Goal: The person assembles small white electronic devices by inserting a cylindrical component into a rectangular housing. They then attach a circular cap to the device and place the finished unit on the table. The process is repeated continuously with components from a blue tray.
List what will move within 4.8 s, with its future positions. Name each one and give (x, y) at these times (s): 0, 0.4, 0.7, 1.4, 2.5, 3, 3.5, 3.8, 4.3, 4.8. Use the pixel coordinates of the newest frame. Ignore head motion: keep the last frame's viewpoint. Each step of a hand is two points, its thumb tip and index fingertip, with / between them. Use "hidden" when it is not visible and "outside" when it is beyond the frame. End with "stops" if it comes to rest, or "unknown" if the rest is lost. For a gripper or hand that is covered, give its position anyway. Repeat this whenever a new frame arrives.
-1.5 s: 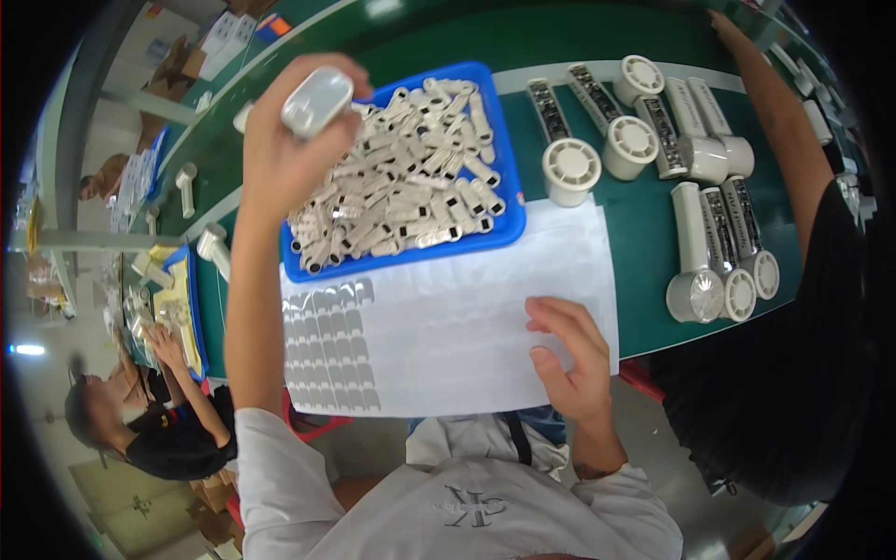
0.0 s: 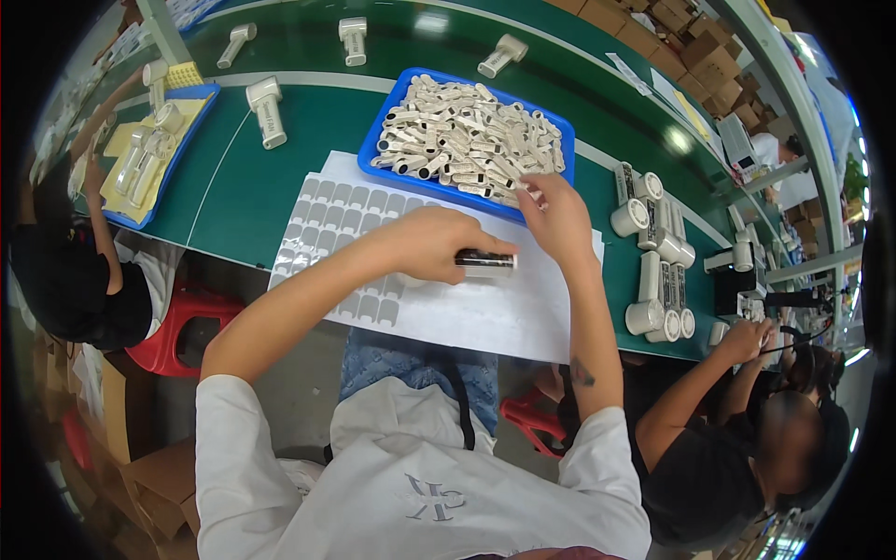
white handheld fan: (473, 260) (493, 271) (492, 267) (485, 257) (485, 262) (482, 263) (481, 281) (481, 275) (485, 257) (480, 270)
white button panel with black circle: hidden hidden hidden (513, 249) (500, 257) (494, 260) (488, 287) (485, 282) (487, 266) (480, 274)
left hand: (454, 272)/(512, 256) (476, 278)/(505, 250) (467, 276)/(481, 251) (490, 271)/(497, 238) (480, 272)/(488, 245) (472, 269)/(487, 247) (469, 286)/(484, 258) (468, 278)/(484, 253) (479, 276)/(484, 243) (467, 277)/(485, 252)
right hand: (527, 196)/(527, 183) (508, 183)/(506, 174) (498, 177)/(497, 168) (517, 253)/(520, 238) (504, 271)/(506, 255) (499, 270)/(504, 251) (485, 297)/(495, 256) (483, 293)/(494, 255) (487, 280)/(494, 243) (488, 283)/(501, 253)

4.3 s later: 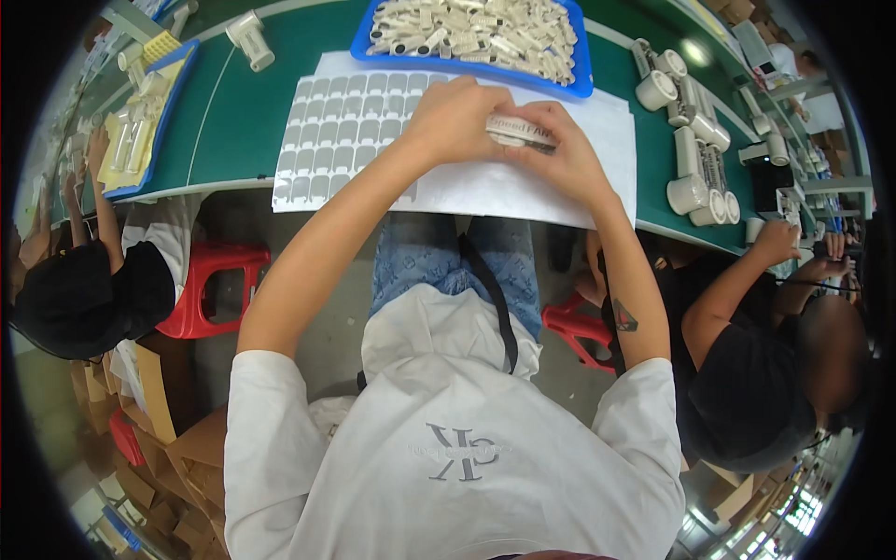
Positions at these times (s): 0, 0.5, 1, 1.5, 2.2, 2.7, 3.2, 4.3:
white handheld fan: (507, 133) (503, 145) (504, 126) (546, 220) (562, 228) (514, 139) (519, 144) (512, 150)
white button panel with black circle: (510, 140) (503, 147) (506, 132) (555, 210) (579, 225) (524, 150) (523, 154) (518, 159)
left hand: (502, 152)/(503, 117) (489, 152)/(505, 123) (496, 131)/(504, 105) (529, 115)/(536, 125) (566, 148)/(571, 159) (501, 147)/(516, 110) (507, 161)/(522, 121) (502, 156)/(518, 122)
right hand: (512, 154)/(514, 116) (513, 157)/(523, 123) (521, 142)/(530, 118) (625, 302)/(568, 219) (638, 303)/(587, 227) (537, 167)/(535, 122) (533, 169)/(538, 126) (534, 166)/(545, 132)

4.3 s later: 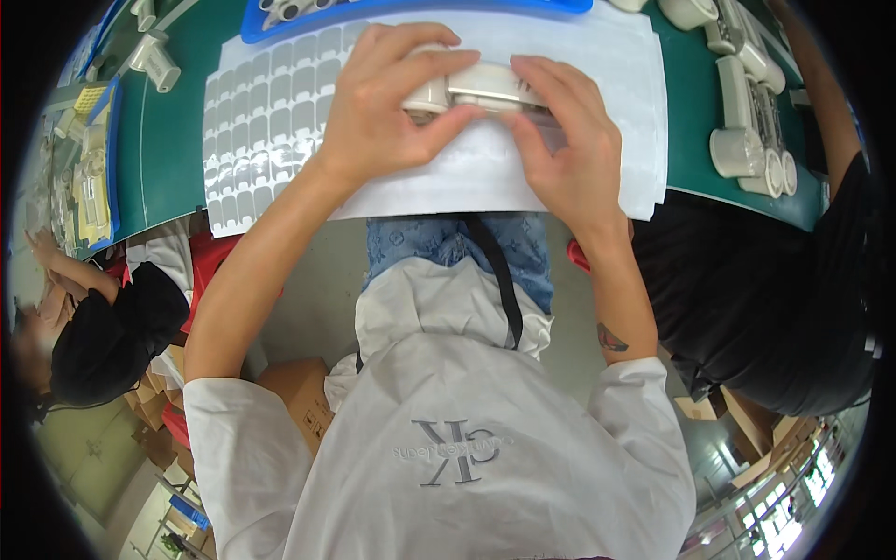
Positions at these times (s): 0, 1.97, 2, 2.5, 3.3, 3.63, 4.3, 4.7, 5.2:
white handheld fan: (473, 92) (222, 171) (225, 171) (234, 182) (391, 37) (494, 64) (487, 63) stops
gray sticker: hidden hidden hidden hidden (621, 48) (533, 70) (521, 85) (518, 85) (513, 79)
left hand: (462, 102)/(474, 52) (145, 203)/(213, 107) (146, 204)/(214, 108) (155, 212)/(219, 110) (486, 68)/(453, 31) (550, 122)/(533, 70) (554, 125)/(532, 72) (556, 124)/(536, 70) (559, 119)/(531, 70)
right hand: (511, 109)/(518, 60) (391, 44)/(381, 28) (390, 42)/(382, 28) (376, 49)/(365, 29) (627, 58)/outside (561, 94)/outside (548, 104)/outside (547, 105)/outside (539, 98)/outside

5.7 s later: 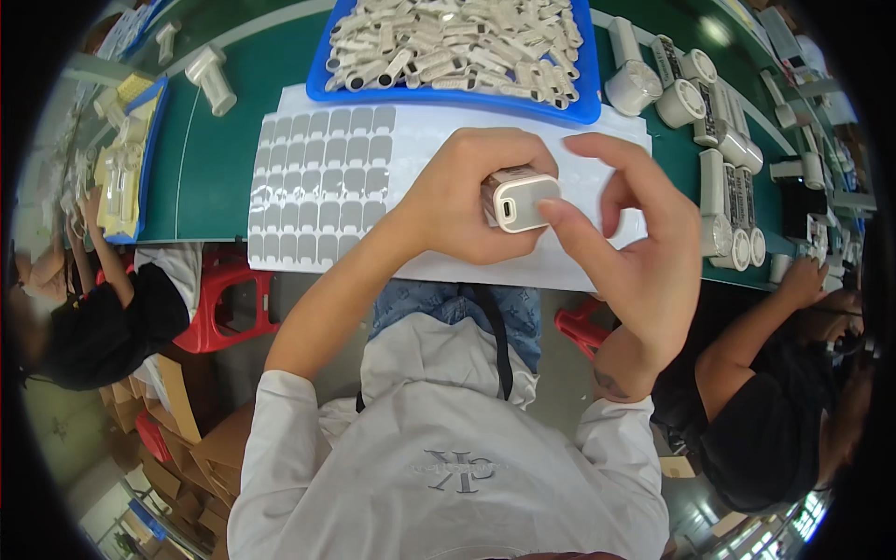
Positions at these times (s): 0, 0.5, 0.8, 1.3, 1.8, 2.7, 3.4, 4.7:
white handheld fan: (519, 199) outside outside outside outside outside hidden hidden
white handheld fan: (630, 71) (630, 71) (630, 71) (646, 65) (469, 164) (492, 195) (510, 200) (504, 209)
white button panel with black circle: hidden hidden hidden hidden hidden (505, 303) (516, 234) (492, 222)
gray sticker: (529, 204) outside hidden hidden hidden hidden hidden hidden
left hand: (533, 225)/(538, 192) outside outside (660, 52)/outside (476, 173)/(536, 122) (471, 182)/(480, 154) (492, 246)/(507, 214) (474, 219)/(477, 199)
right hand: (581, 201)/(576, 151) (624, 208)/(627, 180) (652, 202)/(656, 179) (676, 214)/(680, 190) (542, 91)/(539, 79) (557, 283)/(552, 262) (529, 236)/(525, 201) (506, 224)/(506, 170)

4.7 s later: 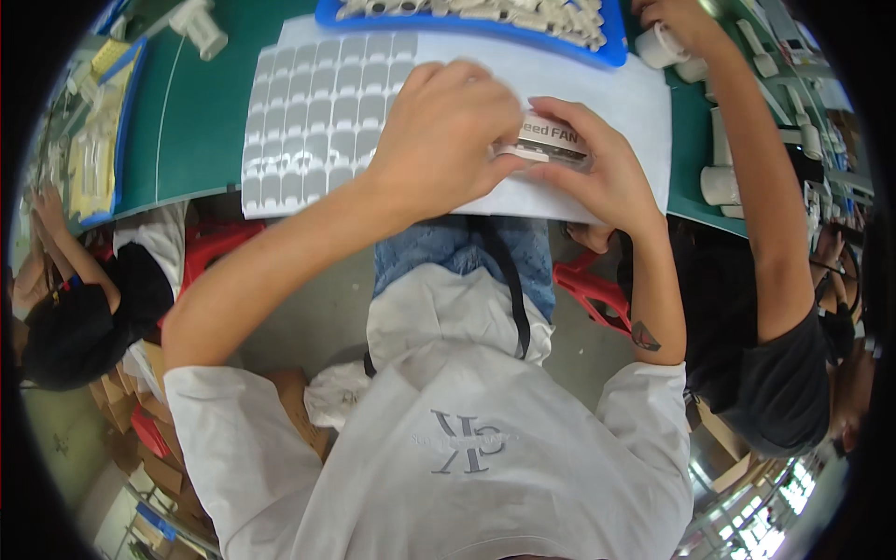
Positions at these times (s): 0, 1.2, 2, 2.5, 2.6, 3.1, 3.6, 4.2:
white handheld fan: (532, 143) (266, 132) (297, 121) (550, 145) (555, 142) (555, 142) (553, 143) (500, 109)
gray sticker: (405, 46) hidden (410, 68) (599, 132) (592, 132) (587, 137) (577, 126) (528, 91)
left hand: (503, 151)/(511, 128) (226, 81)/(259, 56) (277, 68)/(307, 39) (581, 164)/(577, 121) (586, 162)/(583, 118) (598, 155)/(581, 114) (594, 155)/(582, 112) (549, 109)/(573, 59)
right hand: (536, 157)/(537, 102) (420, 91)/(411, 76) (431, 67)/(443, 56) (607, 139)/(651, 55) (598, 142)/(643, 63) (586, 146)/(632, 79) (581, 138)/(625, 74) (624, 106)/(597, 82)

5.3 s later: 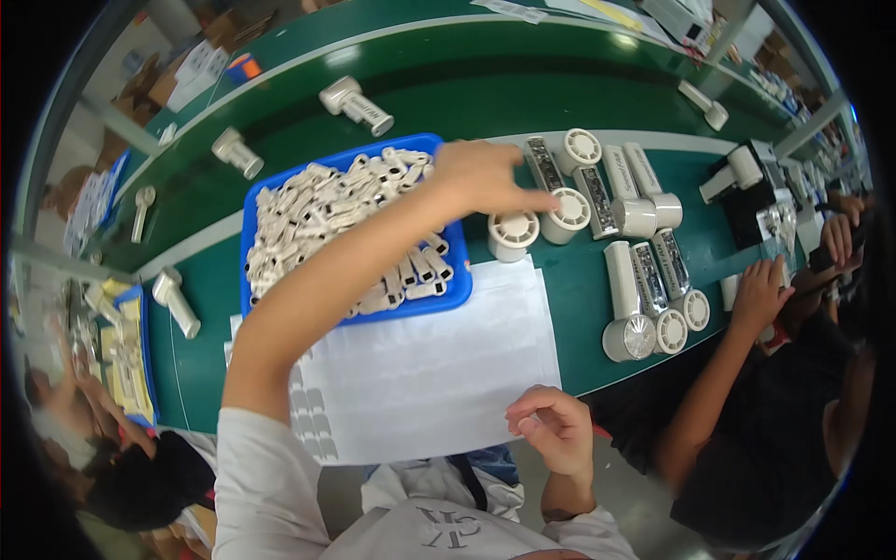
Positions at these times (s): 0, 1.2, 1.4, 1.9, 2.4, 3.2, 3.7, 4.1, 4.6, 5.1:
white handheld fan: (511, 221) (411, 352) (414, 365) (416, 353) (412, 353) (406, 358) (415, 381) (406, 362) (414, 363) (406, 360)
white button panel with black circle: hidden hidden (418, 206) (405, 343) (417, 351) (412, 356) (414, 383) (412, 367) (420, 357) (414, 365)
left hand: (548, 203)/(503, 161) (380, 378)/(411, 368) (390, 368)/(411, 352) (399, 373)/(393, 338) (403, 368)/(398, 343) (391, 374)/(391, 356) (394, 394)/(394, 372) (402, 384)/(397, 359) (404, 380)/(396, 353) (402, 376)/(398, 348)
right hand: (518, 426)/(512, 410) (412, 209)/(407, 194) (417, 208)/(417, 203) (423, 352)/(410, 332) (431, 359)/(419, 344) (417, 366)/(411, 336) (417, 400)/(418, 367) (410, 388)/(415, 356) (421, 372)/(428, 355) (430, 373)/(422, 358)

